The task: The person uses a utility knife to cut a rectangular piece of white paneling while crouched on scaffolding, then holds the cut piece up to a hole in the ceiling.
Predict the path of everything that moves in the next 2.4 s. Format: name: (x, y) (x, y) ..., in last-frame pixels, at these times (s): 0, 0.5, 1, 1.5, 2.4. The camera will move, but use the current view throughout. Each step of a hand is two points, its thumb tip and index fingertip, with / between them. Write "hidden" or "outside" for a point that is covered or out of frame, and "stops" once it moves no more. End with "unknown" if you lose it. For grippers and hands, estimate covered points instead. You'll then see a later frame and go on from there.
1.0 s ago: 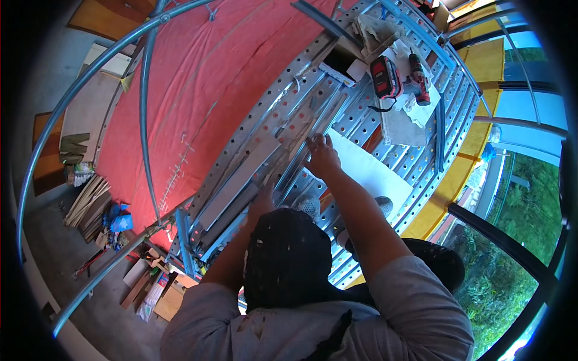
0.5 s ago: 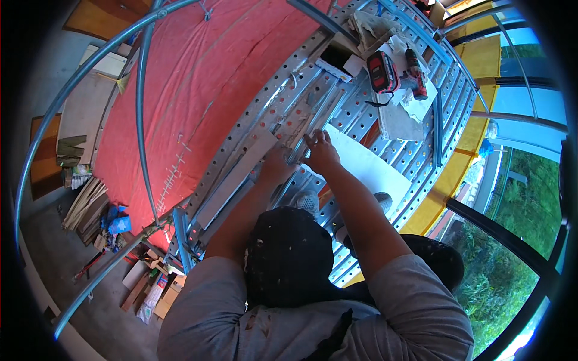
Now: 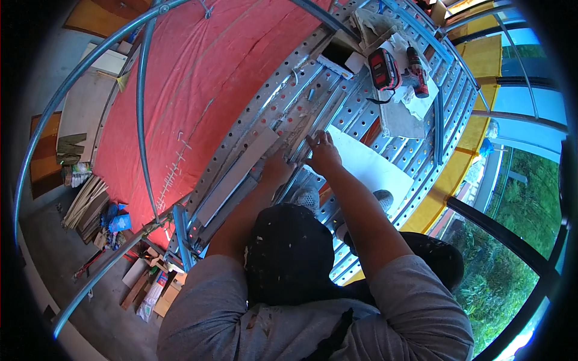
yellow utility knife: hidden hidden (281, 193) (286, 154) (296, 115)
left hand: (294, 163)/(282, 146) (290, 162)/(279, 152) (288, 172)/(282, 176) (290, 163)/(278, 157) (294, 123)/(288, 114)

